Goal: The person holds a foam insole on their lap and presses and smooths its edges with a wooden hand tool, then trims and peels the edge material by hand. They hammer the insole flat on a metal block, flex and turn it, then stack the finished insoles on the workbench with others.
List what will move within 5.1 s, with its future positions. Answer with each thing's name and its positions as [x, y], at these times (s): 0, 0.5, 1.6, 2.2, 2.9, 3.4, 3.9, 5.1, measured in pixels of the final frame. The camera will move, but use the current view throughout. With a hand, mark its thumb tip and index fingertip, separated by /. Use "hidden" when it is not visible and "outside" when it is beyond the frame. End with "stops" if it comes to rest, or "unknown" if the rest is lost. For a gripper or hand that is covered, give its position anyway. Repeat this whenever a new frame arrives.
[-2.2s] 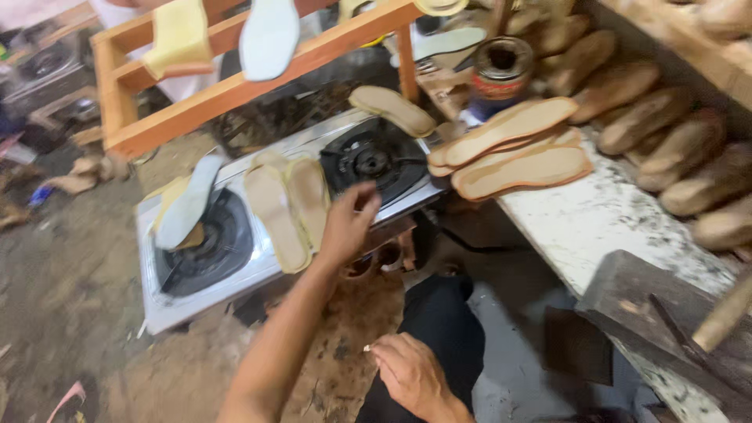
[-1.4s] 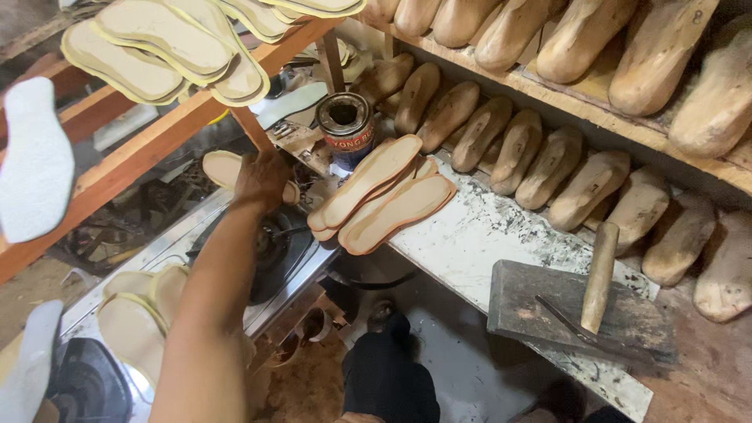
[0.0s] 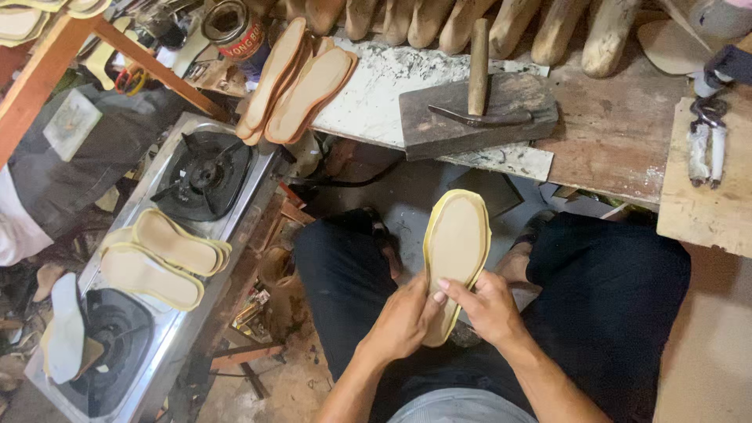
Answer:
orange and tan foam insole: [450, 266] [435, 312] [460, 286] [470, 258] [468, 269] [469, 274] [458, 266] [474, 279]
left hand: [441, 296]/[440, 268] [409, 274]/[428, 235] [445, 252]/[444, 232] [459, 229]/[459, 221] [443, 223]/[448, 224] [462, 242]/[465, 242] [468, 245]/[469, 243] [455, 239]/[460, 238]
right hand: [445, 285]/[440, 282] [442, 308]/[423, 304] [468, 245]/[467, 242] [471, 226]/[476, 222] [477, 233]/[473, 233] [481, 232]/[479, 231] [475, 235]/[475, 235] [482, 232]/[480, 234]

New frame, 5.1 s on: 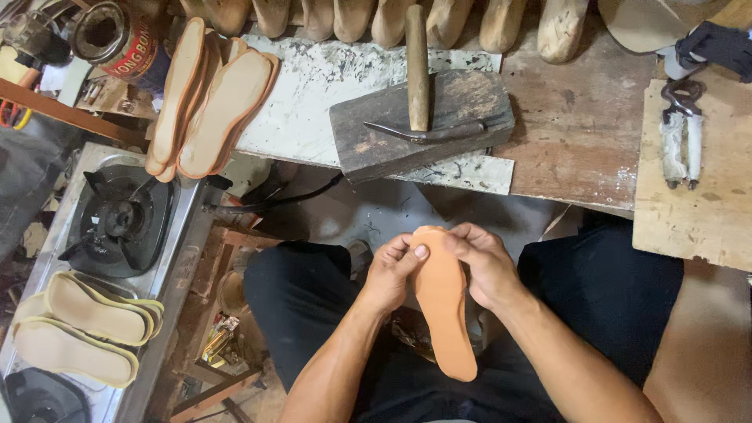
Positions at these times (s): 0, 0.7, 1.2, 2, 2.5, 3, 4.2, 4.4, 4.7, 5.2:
orange and tan foam insole: [444, 301] [443, 297] [440, 299] [420, 281] [403, 251] [371, 246] [361, 249] [356, 253] [377, 233] [411, 269]
left hand: [422, 248]/[428, 245] [421, 243]/[427, 240] [428, 251]/[433, 248] [385, 216]/[397, 218] [370, 219]/[368, 208] [400, 268]/[398, 259] [387, 262]/[388, 249] [382, 262]/[383, 249] [414, 265]/[425, 258] [417, 278]/[416, 267]
right hand: [450, 238]/[448, 239] [460, 230]/[450, 235] [459, 229]/[452, 234] [435, 256]/[431, 256] [426, 273]/[426, 270] [436, 260]/[426, 262] [448, 258]/[442, 259] [452, 254]/[442, 259] [434, 260]/[437, 254] [425, 277]/[427, 268]

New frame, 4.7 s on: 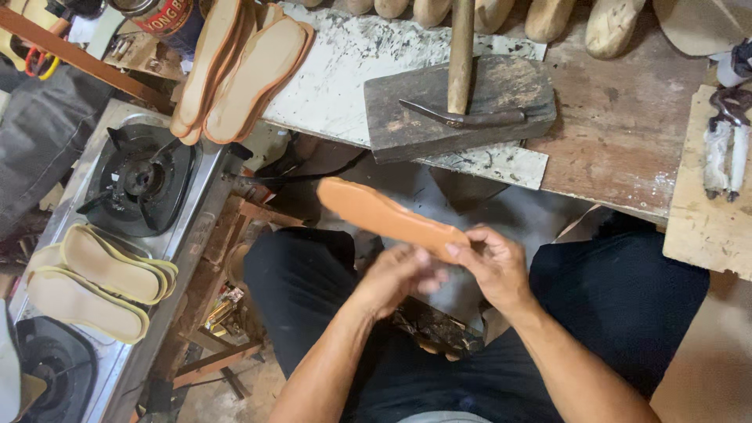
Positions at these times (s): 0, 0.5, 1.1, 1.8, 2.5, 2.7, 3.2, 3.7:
orange and tan foam insole: [392, 219] [424, 258] [410, 262] [435, 273] [440, 272] [440, 287] [451, 301] [449, 302]
left hand: [427, 254]/[438, 249] [429, 267]/[429, 256] [431, 276]/[432, 263] [438, 274]/[436, 265] [439, 277]/[439, 266] [434, 255]/[429, 245] [435, 261]/[430, 252] [439, 267]/[435, 257]
right hand: [448, 251]/[451, 246] [437, 266]/[440, 258] [439, 264]/[441, 262] [461, 257]/[455, 260] [459, 253]/[451, 255] [460, 248]/[451, 242] [468, 244]/[457, 248] [465, 248]/[461, 246]

